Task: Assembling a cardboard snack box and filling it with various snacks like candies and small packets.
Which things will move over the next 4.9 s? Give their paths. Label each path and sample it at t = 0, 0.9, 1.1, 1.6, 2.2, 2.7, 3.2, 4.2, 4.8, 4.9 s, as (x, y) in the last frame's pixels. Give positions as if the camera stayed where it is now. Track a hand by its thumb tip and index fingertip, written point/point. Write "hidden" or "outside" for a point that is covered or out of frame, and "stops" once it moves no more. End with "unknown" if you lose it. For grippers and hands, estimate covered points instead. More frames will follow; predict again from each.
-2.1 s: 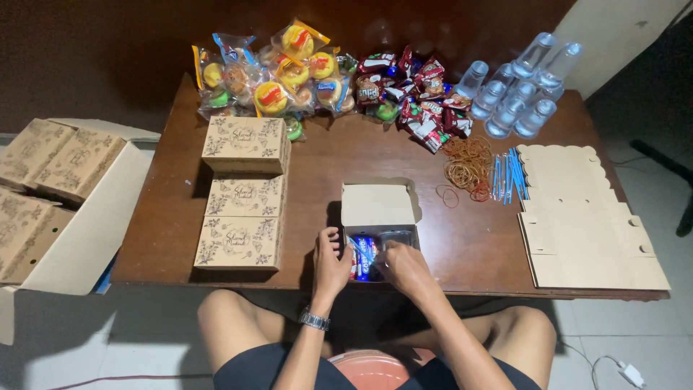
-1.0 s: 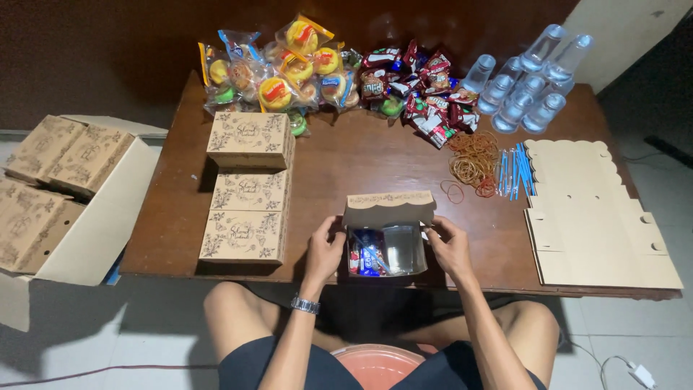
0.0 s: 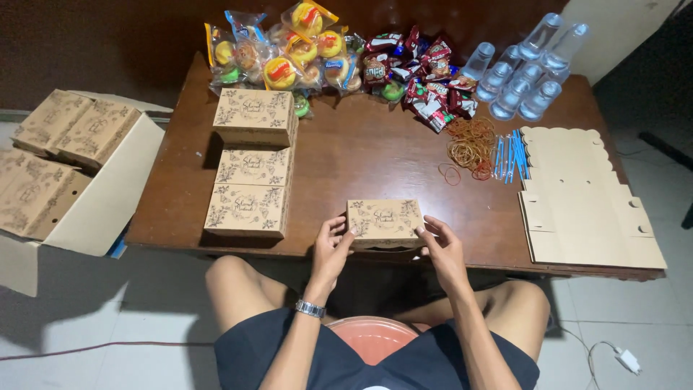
left hand: (355, 231)/(344, 219) (356, 231)/(347, 224) (354, 234)/(346, 227) (357, 232)/(347, 226) (366, 235)/(341, 240) (370, 234)/(362, 244) (370, 235)/(367, 240) stops
right hand: (417, 227)/(423, 217) (418, 235)/(420, 225) (417, 235)/(419, 225) (414, 236)/(421, 229) (412, 235)/(428, 237) (403, 231)/(400, 241) (400, 232)/(402, 241) (421, 229)/(423, 238) (420, 231)/(417, 231) (421, 232)/(419, 231)

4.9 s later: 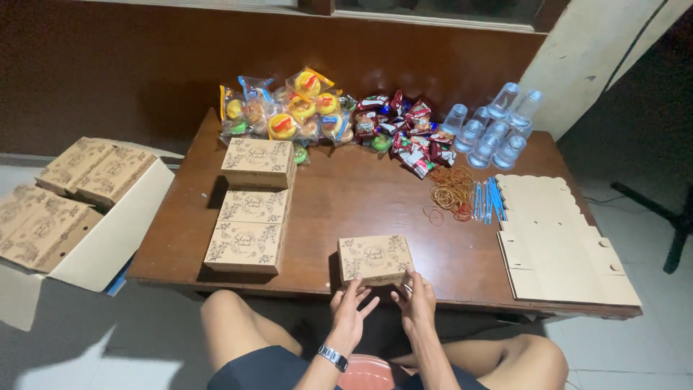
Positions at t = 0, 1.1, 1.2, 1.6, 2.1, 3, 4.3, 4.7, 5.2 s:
left hand: (359, 277)/(357, 280) (352, 277)/(353, 279) (353, 277)/(353, 279) (352, 277)/(352, 281) (352, 277)/(339, 282) (379, 277)/(390, 253) (375, 260)/(357, 232) (400, 255)/(405, 235) (406, 259)/(406, 236)
right hand: (409, 269)/(407, 269) (414, 261)/(418, 263) (414, 262)/(417, 264) (419, 266)/(421, 264) (414, 269)/(414, 268) (410, 273)/(415, 263) (387, 257)/(397, 237) (406, 257)/(409, 246) (430, 217)/(438, 204)

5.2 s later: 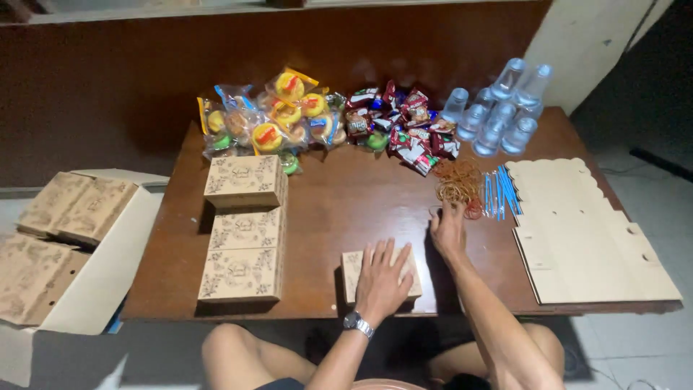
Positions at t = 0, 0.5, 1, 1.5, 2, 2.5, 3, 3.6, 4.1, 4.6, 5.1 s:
red rubber band: (443, 221) (443, 221) (443, 222) (448, 227) (419, 280) (412, 291) (417, 296) (430, 303) (425, 300) (419, 284) (417, 289)
left hand: (412, 273)/(410, 246) (412, 267)/(408, 241) (413, 270)/(407, 244) (411, 271)/(408, 245) (408, 274)/(412, 257) (403, 280)/(411, 268) (410, 286)/(411, 283) (400, 305)/(411, 247) (403, 302)/(417, 252) (415, 311)/(423, 251) (411, 318)/(427, 266)
right hand: (436, 216)/(443, 200) (438, 218)/(442, 217) (441, 226)/(440, 225) (449, 232)/(453, 232) (423, 274)/(428, 272) (410, 290)/(426, 299) (405, 303)/(420, 281) (416, 307)/(434, 282) (417, 295)/(424, 276) (408, 287)/(418, 268) (401, 292)/(418, 261)

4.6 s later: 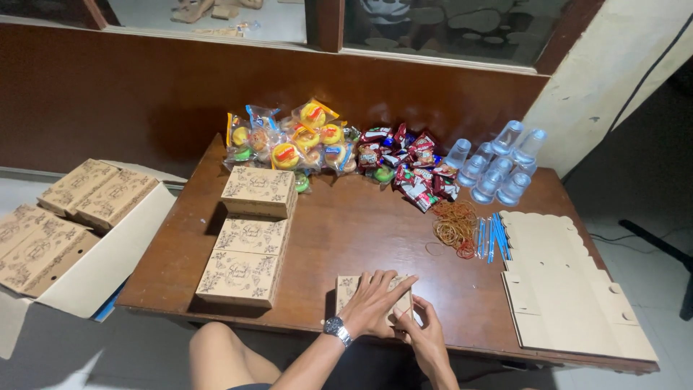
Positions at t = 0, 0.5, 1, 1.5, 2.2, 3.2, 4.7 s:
red rubber band: (410, 307) (407, 310) (411, 308) (410, 305) (407, 303) (395, 307) (384, 302)
left hand: (402, 337)/(416, 278) (398, 341)/(418, 292) (410, 308)/(420, 300) (424, 279)/(407, 283) (410, 272)/(396, 264) (400, 256)/(383, 271) (368, 319)/(371, 339)
right hand: (399, 311)/(410, 296) (392, 315)/(411, 290) (392, 318)/(406, 293) (389, 322)/(413, 285) (386, 327)/(406, 286) (390, 328)/(411, 285) (397, 304)/(406, 286)

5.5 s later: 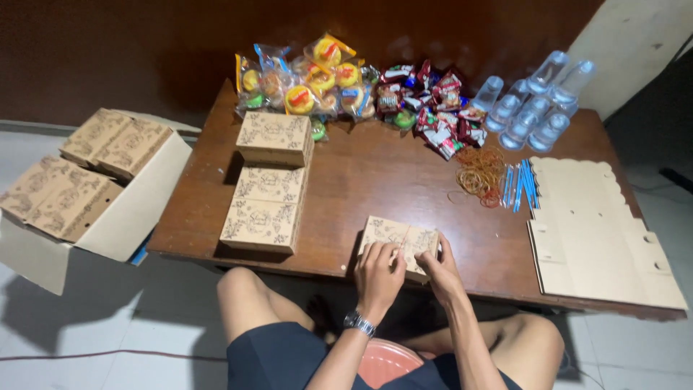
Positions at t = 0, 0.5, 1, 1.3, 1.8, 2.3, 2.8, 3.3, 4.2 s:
printed cardboard snack box: (398, 248) (398, 245) (400, 254) (397, 254) (396, 258) (398, 254) (397, 250) (394, 247) (349, 206)
red rubber band: (404, 239) (399, 247) (395, 254) (394, 254) (390, 258) (390, 254) (396, 246) (394, 245) (349, 201)
left hand: (400, 252)/(397, 249) (418, 226)/(417, 226) (401, 216)/(403, 217) (403, 230)/(399, 224) (403, 239)/(399, 231) (407, 230)/(392, 226) (393, 219)/(386, 222) (363, 245)/(358, 229) (317, 205)/(316, 186)
right hand: (413, 251)/(434, 229) (420, 253)/(437, 225) (416, 261)/(431, 230) (416, 265)/(430, 230) (407, 271)/(426, 229) (414, 268)/(431, 226) (427, 242)/(436, 227) (426, 238)/(428, 231) (375, 217)/(382, 197)

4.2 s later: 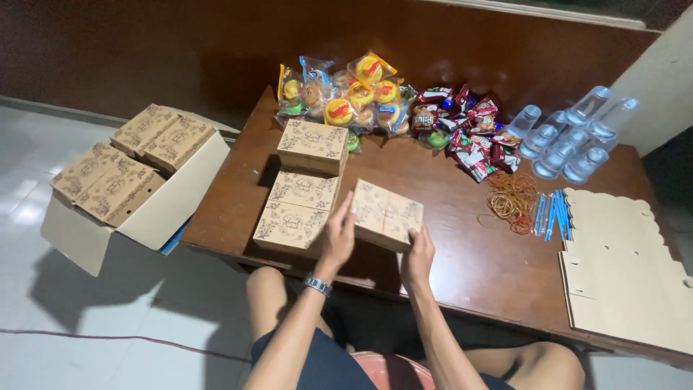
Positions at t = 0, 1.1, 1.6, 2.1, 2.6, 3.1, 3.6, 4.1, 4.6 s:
printed cardboard snack box: (386, 216) (307, 177) stops
red rubber band: (386, 211) (304, 172) stops
left hand: (355, 212)/(354, 194) (272, 168)/(277, 166) (271, 166)/(275, 169) (280, 167)/(280, 170) (267, 168)/(257, 167) (431, 306)/(432, 283) (425, 301)/(432, 283) stops
right hand: (409, 230)/(416, 211) (326, 192)/(342, 177) (326, 187)/(333, 189) (313, 175)/(327, 186) (350, 195)/(351, 203) (505, 282)/(508, 277) (566, 306)/(587, 305) (597, 307)/(599, 305) (608, 299)/(608, 307)

